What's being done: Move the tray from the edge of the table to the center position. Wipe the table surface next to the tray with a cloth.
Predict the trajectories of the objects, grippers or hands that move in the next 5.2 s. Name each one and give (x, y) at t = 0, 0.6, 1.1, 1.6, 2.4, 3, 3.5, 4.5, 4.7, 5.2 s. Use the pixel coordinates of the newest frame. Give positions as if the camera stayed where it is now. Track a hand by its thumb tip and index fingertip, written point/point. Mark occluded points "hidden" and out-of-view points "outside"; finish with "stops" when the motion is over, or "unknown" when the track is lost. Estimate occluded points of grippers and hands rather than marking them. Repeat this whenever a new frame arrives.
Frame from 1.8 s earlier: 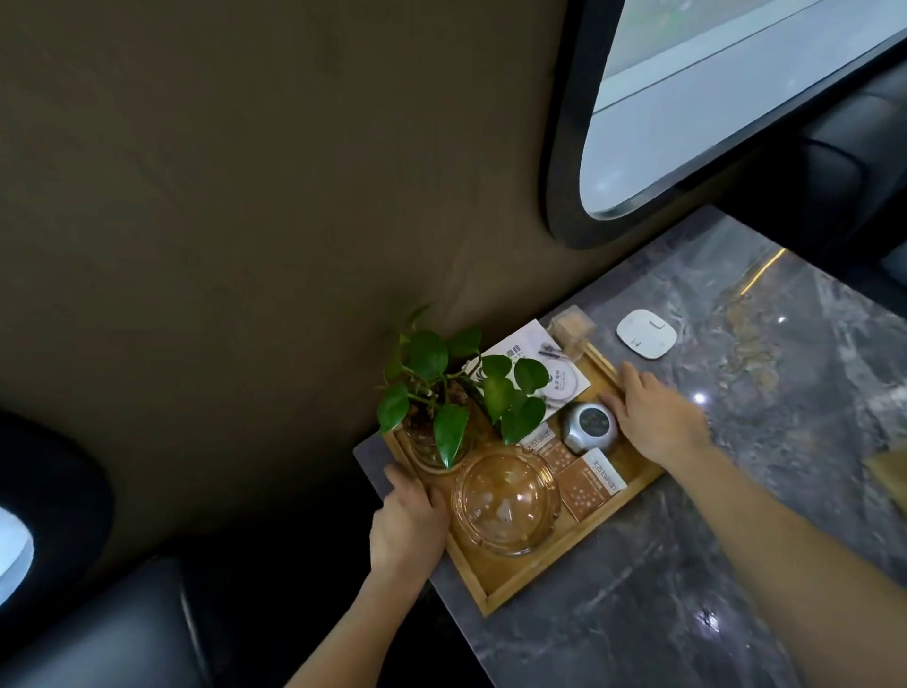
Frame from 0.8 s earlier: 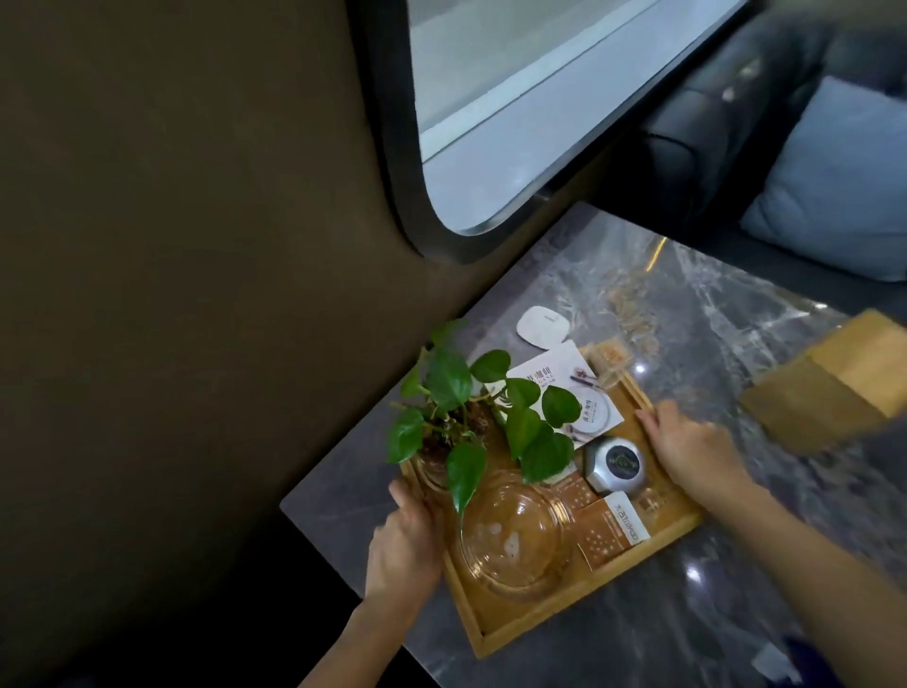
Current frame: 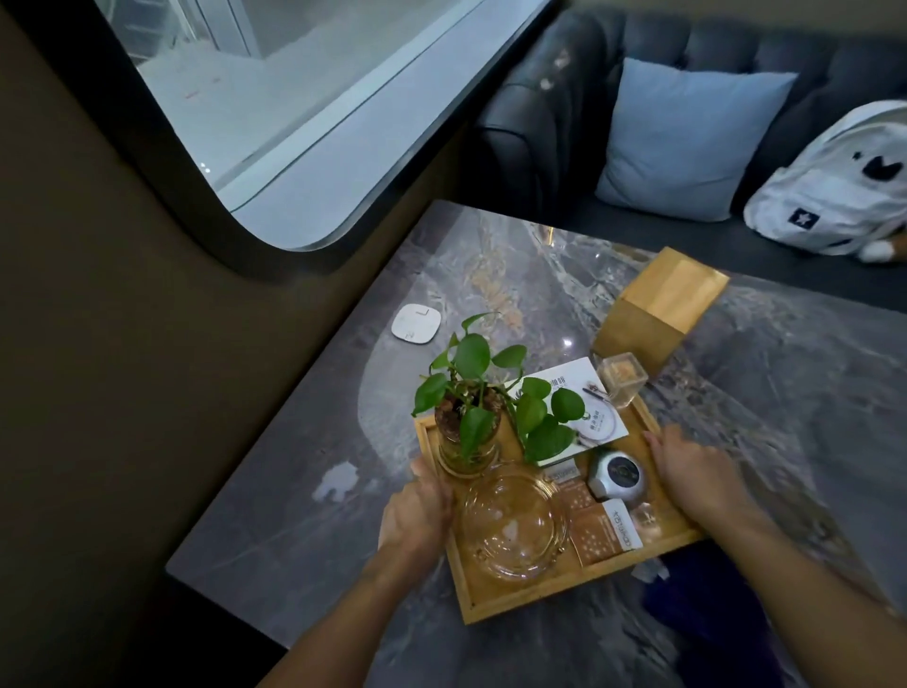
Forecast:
wooden tray with plant and small items: (553, 496) (541, 464) stops
purple cloth: (711, 613) (711, 613) (711, 613) (711, 613) (695, 638) (413, 514) (364, 436) (317, 524) (299, 561) (261, 680)
left hand: (434, 480)/(419, 464) (429, 450)/(422, 451) (436, 455)/(422, 458) (442, 543)/(431, 492) (445, 547)/(427, 496) (286, 535)/(241, 509) (275, 530)/(232, 507) (227, 524)/(229, 484) (235, 521)/(229, 482) (221, 517)/(235, 481)
right hand: (645, 433)/(664, 445) (631, 406)/(649, 418) (637, 410)/(648, 413) (678, 498)/(700, 484) (666, 588)/(682, 554) (377, 486)/(400, 441) (340, 432)/(345, 378) (300, 522)/(296, 483) (286, 577)/(276, 536) (261, 685)/(220, 663)

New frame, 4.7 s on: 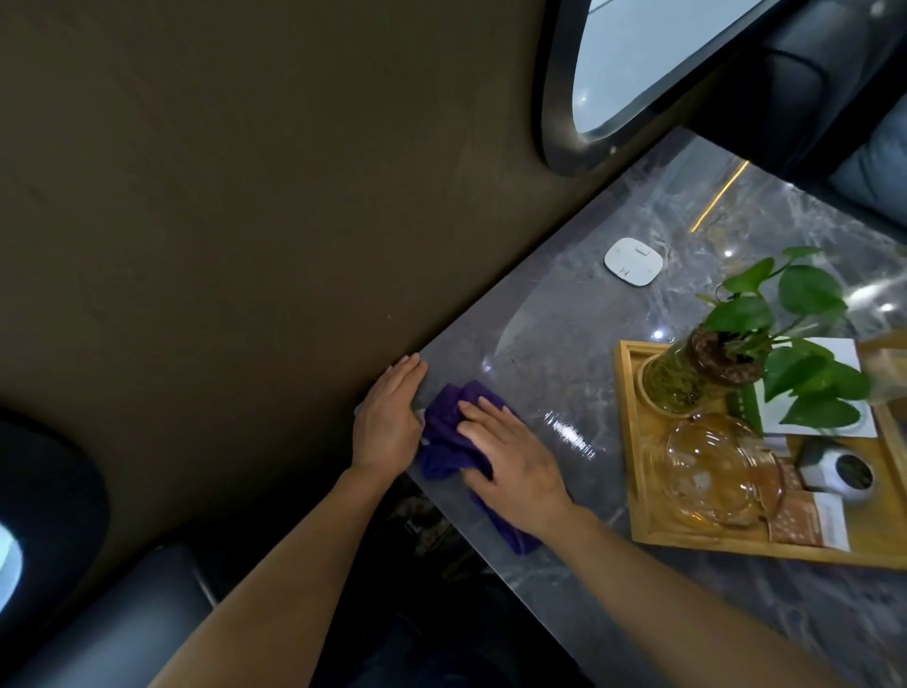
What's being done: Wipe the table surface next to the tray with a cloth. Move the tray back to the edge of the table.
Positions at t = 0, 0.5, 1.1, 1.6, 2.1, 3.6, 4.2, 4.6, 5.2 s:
wooden tray with plant and small items: (768, 457) (768, 457) (768, 457) (768, 457) (768, 457) (768, 457) (768, 457) (763, 463) (746, 447)
purple cloth: (475, 454) (429, 543) (558, 367) (523, 397) (465, 511) outside (839, 612) stops
left hand: (416, 394)/(416, 355) (407, 385)/(420, 356) (407, 383)/(418, 354) (414, 391)/(418, 357) (425, 398)/(421, 356) (608, 459)/(589, 419) (640, 422)/(610, 408) (636, 426)/(606, 398) (602, 414)/(580, 398)
right hand: (462, 464)/(455, 422) (432, 549)/(398, 514) (534, 364)/(542, 302) (502, 390)/(519, 340) (450, 510)/(443, 442) (828, 675)/(822, 574) (904, 455)/outside (880, 453)/(896, 470) (857, 427)/(873, 444)

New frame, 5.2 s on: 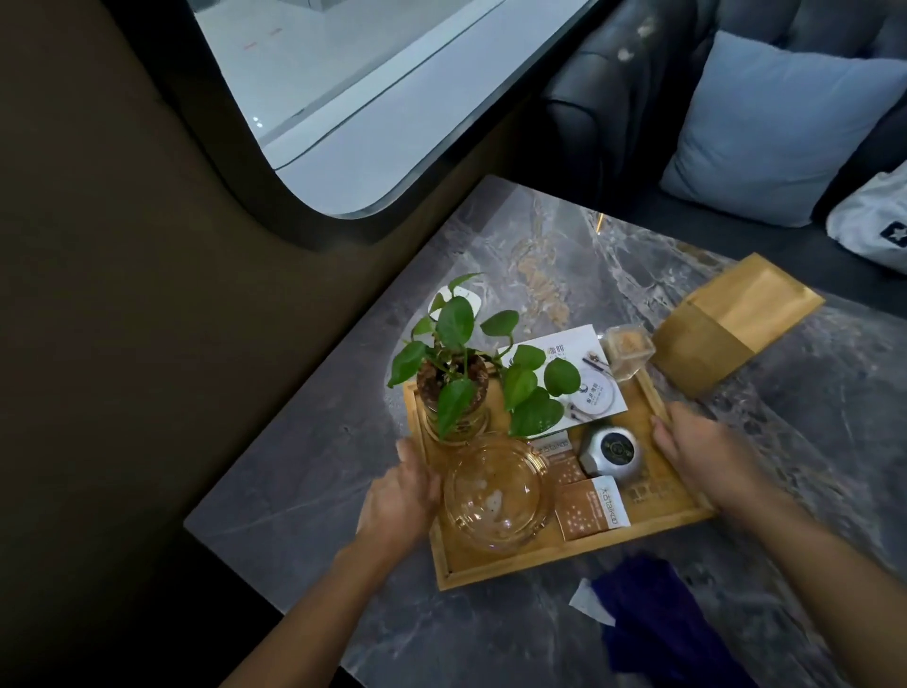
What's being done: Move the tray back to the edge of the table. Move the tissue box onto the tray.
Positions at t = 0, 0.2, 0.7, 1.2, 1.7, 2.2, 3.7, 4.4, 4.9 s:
wooden tray with plant and small items: (550, 468) (504, 468) (384, 502) (372, 502) (363, 498) (349, 483) (347, 444) stops
wooden tissue box: (734, 322) (734, 322) (734, 322) (734, 322) (734, 322) (734, 322) (734, 322) (723, 330) (692, 352)
left hand: (428, 465)/(410, 453) (385, 480)/(365, 469) (280, 579)/(256, 578) (275, 582)/(258, 587) (390, 642)/(224, 599) (363, 621)/(215, 571) (619, 318)/(582, 299) (733, 303)/(672, 302) (665, 315)/(664, 342)
right hand: (654, 420)/(670, 433) (600, 401)/(619, 407) (453, 390)/(470, 389) (429, 383)/(447, 380) (483, 484)/(451, 381) (467, 467)/(435, 385) (668, 321)/(667, 283) (768, 298)/(814, 288) (718, 283)/(747, 280)

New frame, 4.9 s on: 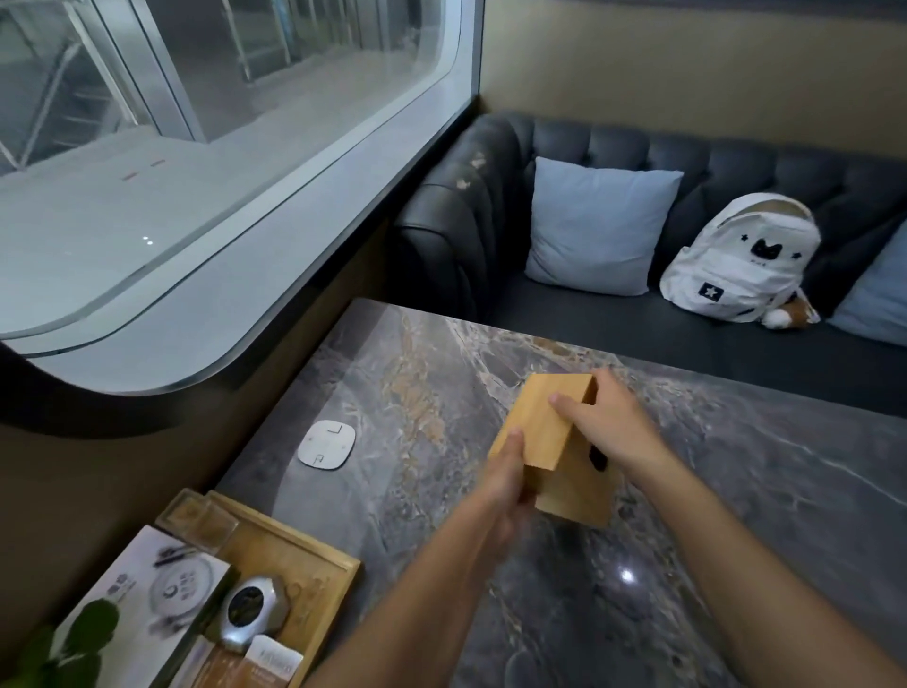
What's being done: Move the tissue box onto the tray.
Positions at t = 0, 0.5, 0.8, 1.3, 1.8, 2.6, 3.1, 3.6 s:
wooden tissue box: (558, 447) (512, 505) (503, 509) (504, 508) (480, 481) (359, 454) (351, 451) (311, 437)
left hand: (517, 426)/(528, 446) (458, 512)/(488, 521) (446, 517)/(474, 519) (438, 520)/(411, 503) (398, 497)/(413, 495) (266, 456)/(267, 456) (328, 492)/(290, 458) (282, 475)/(247, 444)
right hand: (550, 392)/(577, 382) (446, 467)/(472, 423) (453, 474)/(469, 431) (550, 474)/(555, 453) (503, 464)/(498, 446) (360, 437)/(357, 421) (363, 448)/(356, 438) (314, 437)/(325, 427)

